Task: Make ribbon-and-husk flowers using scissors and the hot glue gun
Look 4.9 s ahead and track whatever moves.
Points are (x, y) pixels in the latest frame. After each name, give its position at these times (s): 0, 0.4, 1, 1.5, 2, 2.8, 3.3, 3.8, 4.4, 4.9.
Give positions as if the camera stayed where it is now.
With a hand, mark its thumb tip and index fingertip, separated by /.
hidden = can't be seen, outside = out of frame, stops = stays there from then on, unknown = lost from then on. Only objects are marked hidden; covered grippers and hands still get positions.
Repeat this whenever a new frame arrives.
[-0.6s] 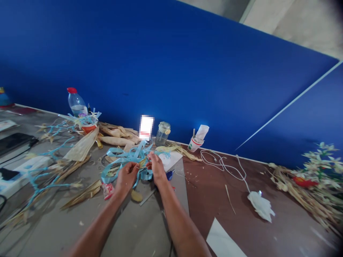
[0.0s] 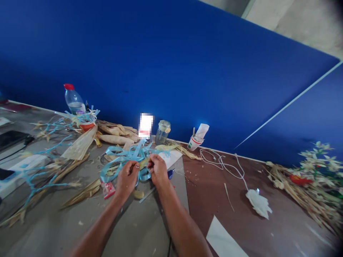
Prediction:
thin corn husk strip: (141, 166) (140, 165) (139, 163) (139, 163) (140, 165) (148, 174) (139, 164) (141, 166) (143, 167) (145, 169)
black-handled scissors: hidden hidden (158, 169) (158, 169) (156, 168) (150, 176) (148, 174) (160, 166) (153, 159) (158, 160)
blue hot glue gun: (168, 176) (168, 176) (168, 176) (168, 176) (171, 179) (174, 182) (173, 182) (176, 185) stops
left hand: (138, 163)/(139, 167) (137, 164)/(137, 167) (138, 163)/(138, 166) (137, 163)/(137, 166) (139, 164)/(140, 167) (149, 173)/(148, 178) (138, 165)/(140, 168) unknown
right hand: (153, 154)/(153, 157) (148, 158)/(151, 155) (166, 149)/(167, 155) (158, 194)/(154, 184) (157, 177)/(160, 175) (154, 178)/(155, 172) (152, 183)/(155, 176) (158, 171)/(159, 162) (146, 165)/(151, 159) (151, 165)/(155, 159)

